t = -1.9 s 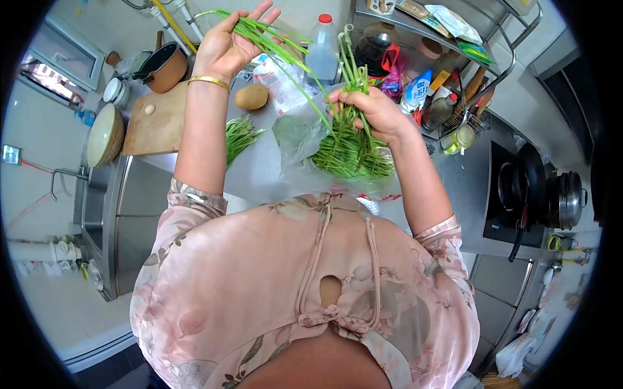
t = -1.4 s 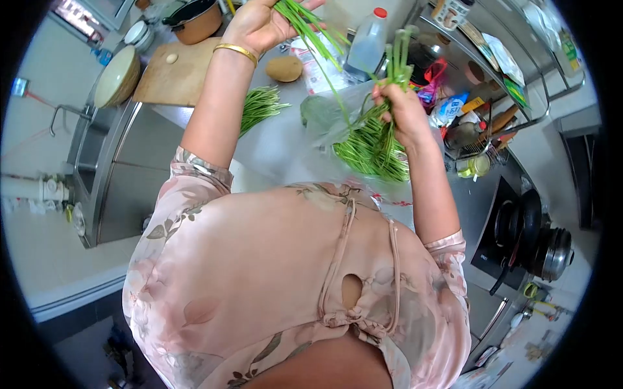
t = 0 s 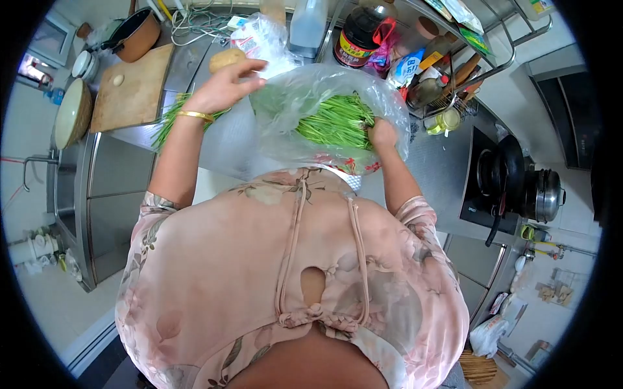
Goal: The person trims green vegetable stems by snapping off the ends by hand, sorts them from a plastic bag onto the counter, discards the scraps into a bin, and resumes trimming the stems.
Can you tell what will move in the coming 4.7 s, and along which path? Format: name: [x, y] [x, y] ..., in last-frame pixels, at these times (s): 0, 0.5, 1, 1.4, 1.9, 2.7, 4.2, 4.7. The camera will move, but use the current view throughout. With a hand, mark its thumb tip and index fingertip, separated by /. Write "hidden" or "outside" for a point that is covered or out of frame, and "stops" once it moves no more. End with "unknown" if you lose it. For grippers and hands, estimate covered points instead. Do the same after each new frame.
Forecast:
bunch of wilted green stem scraps: [375, 128] [405, 115] [446, 91] [429, 72] [377, 42] [393, 69] [389, 88] [374, 91]
long green stem: hidden hidden [350, 65] [341, 32] [338, 30] [340, 39] [316, 9] [309, 14]
left hand: [263, 84]/[265, 67] [357, 120]/[361, 109] [363, 8]/[364, 14] outside outside outside outside outside
right hand: [371, 130]/[375, 123] [389, 117]/[388, 117] [433, 75]/[429, 77] [405, 64]/[400, 61] [348, 34]/[346, 35] [380, 65]/[376, 68] [380, 82]/[374, 83] [361, 84]/[351, 88]

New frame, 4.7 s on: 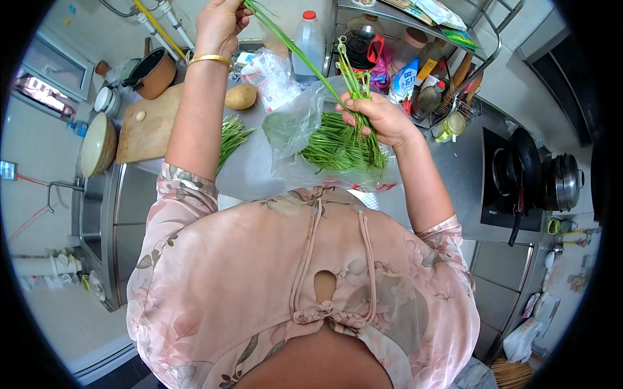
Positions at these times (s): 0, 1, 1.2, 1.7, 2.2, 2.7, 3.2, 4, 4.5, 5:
bunch of wilted green stem scraps: [361, 105] [377, 145] [376, 147] [373, 149] [373, 141] [371, 125] [385, 85] [368, 78] [361, 85] [346, 76]
long green stem: [294, 47] [201, 116] hidden hidden hidden hidden hidden hidden hidden hidden
long green stem: hidden hidden hidden hidden hidden hidden [336, 101] [337, 89] [311, 63] [315, 52]
left hand: outside [207, 106]/[208, 101] [213, 126]/[217, 123] [220, 132]/[222, 131] [310, 125]/[312, 116] [343, 117]/[352, 108] [333, 74]/[338, 77] [335, 54]/[333, 60] [294, 12]/[296, 18] [303, 15]/[302, 21]
right hand: [348, 101]/[341, 106] [374, 150]/[378, 145] [373, 151]/[374, 140] [370, 154]/[372, 142] [362, 125]/[363, 129] [363, 109]/[360, 120] [369, 77]/[364, 86] [348, 74]/[348, 76] [336, 87]/[338, 86] [325, 73]/[325, 77]

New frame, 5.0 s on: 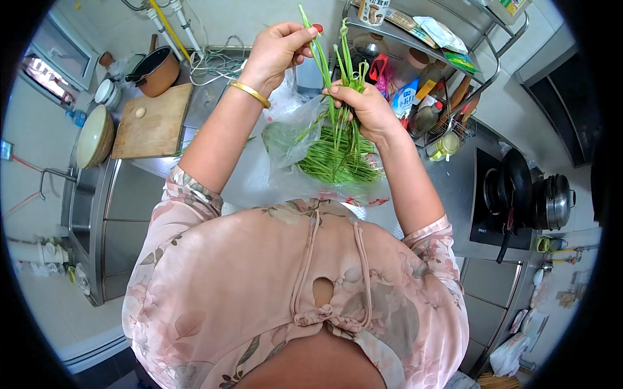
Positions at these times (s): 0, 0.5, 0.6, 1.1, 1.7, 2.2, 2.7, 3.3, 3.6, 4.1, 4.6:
bunch of wilted green stem scraps: [350, 93] [358, 86] [366, 81] [358, 78] [405, 74] [378, 102] [348, 115] [348, 121] [385, 106] [375, 161] [384, 155]
long green stem: [323, 68] [325, 72] [326, 71] [338, 78] [308, 93] [316, 78] [302, 73] [286, 74] [241, 59] [212, 148] hidden
left hand: [316, 31]/[314, 37] [324, 37]/[319, 42] [325, 39]/[320, 42] [335, 51]/[333, 52] [330, 81]/[323, 78] [301, 21]/[300, 32] [267, 17]/[268, 25] [231, 22]/[235, 29] [194, 42]/[198, 45] [211, 128]/[213, 124] [286, 115]/[289, 109]
right hand: [331, 89]/[331, 93] [337, 79]/[336, 82] [340, 73]/[341, 73] [340, 72]/[340, 72] [385, 67]/[381, 70] [362, 95]/[360, 103] [331, 116]/[327, 117] [338, 128]/[335, 129] [374, 101]/[371, 106] [371, 165]/[376, 163] [378, 158]/[380, 158]

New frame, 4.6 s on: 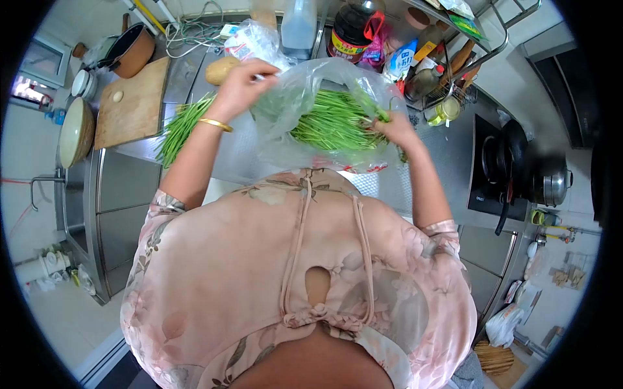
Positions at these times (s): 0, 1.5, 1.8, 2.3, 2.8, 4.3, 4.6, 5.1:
bunch of wilted green stem scraps: [383, 121] [342, 63] [344, 52] [381, 44] [354, 78] [368, 116] [367, 108] [443, 55]
long green stem: hidden [317, 34] [316, 27] [307, 22] [296, 15] hidden hidden hidden
left hand: [273, 80]/[276, 73] outside outside outside outside [212, 82]/[209, 75] [306, 96]/[311, 86] [384, 72]/[379, 66]
right hand: [376, 124]/[379, 123] [314, 74]/[326, 68] [322, 47]/[325, 52] [371, 30]/[358, 35] [340, 71]/[333, 76] [358, 116]/[366, 119] [362, 111]/[369, 108] [421, 41]/[419, 45]

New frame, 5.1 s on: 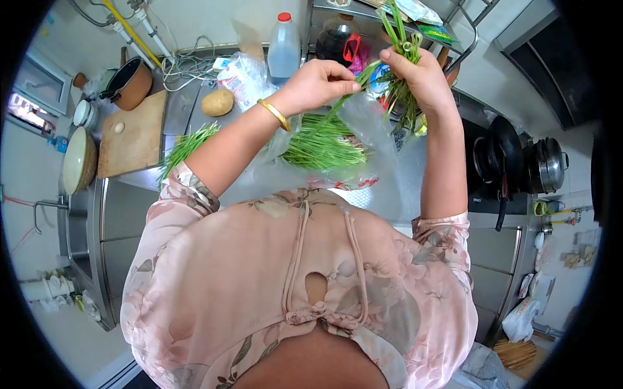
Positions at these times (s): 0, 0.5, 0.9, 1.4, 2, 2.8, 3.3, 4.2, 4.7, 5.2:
bunch of wilted green stem scraps: [405, 64] [379, 60] [355, 61] [379, 57] [342, 84] [331, 83] [332, 82] [350, 65] [337, 78] [344, 127]
long green stem: [349, 94] [322, 76] [318, 82] [310, 84] [315, 81] [309, 81] [301, 80] [305, 85] [296, 94] [177, 133]
left hand: [356, 89]/[353, 84] [333, 43]/[330, 44] [328, 44]/[324, 46] [324, 58]/[322, 61] [318, 46]/[319, 51] [306, 37]/[306, 43] [305, 39]/[304, 44] [312, 52]/[314, 59] [292, 39]/[291, 47] [183, 122]/[183, 118]
right hand: [383, 56]/[383, 60] [350, 57]/[355, 59] [335, 57]/[336, 60] [361, 49]/[359, 54] [320, 91]/[321, 88] [309, 88]/[311, 88] [312, 85]/[309, 91] [344, 47]/[340, 56] [326, 69]/[324, 76] [341, 135]/[343, 124]

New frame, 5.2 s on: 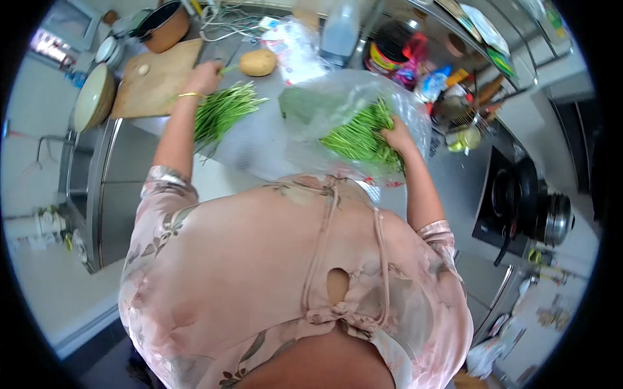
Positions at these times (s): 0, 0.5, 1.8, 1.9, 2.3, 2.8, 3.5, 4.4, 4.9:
bunch of wilted green stem scraps: [386, 123] [390, 127] [481, 95] [466, 66] [441, 24] [453, 38] [392, 56] [428, 43] [488, 63]
handful of long green stems: hidden hidden [382, 66] [386, 64] [379, 63] [372, 47] [367, 60] [358, 79] [341, 79]
left hand: [219, 75]/[219, 71] [222, 100]/[223, 87] [401, 30]/[410, 41] [408, 29]/[416, 40] [400, 23]/[415, 44] [380, 3]/[388, 10] [360, 10]/[371, 16] [393, 52]/[389, 56] [384, 54]/[381, 59]
right hand: [382, 130]/[386, 118] [389, 132]/[394, 122] [464, 84]/[460, 81] [441, 56]/[439, 51] [415, 13]/[413, 15] [423, 23]/[427, 27] [372, 65]/[375, 62] [435, 18]/[428, 20] [505, 43]/[503, 47]

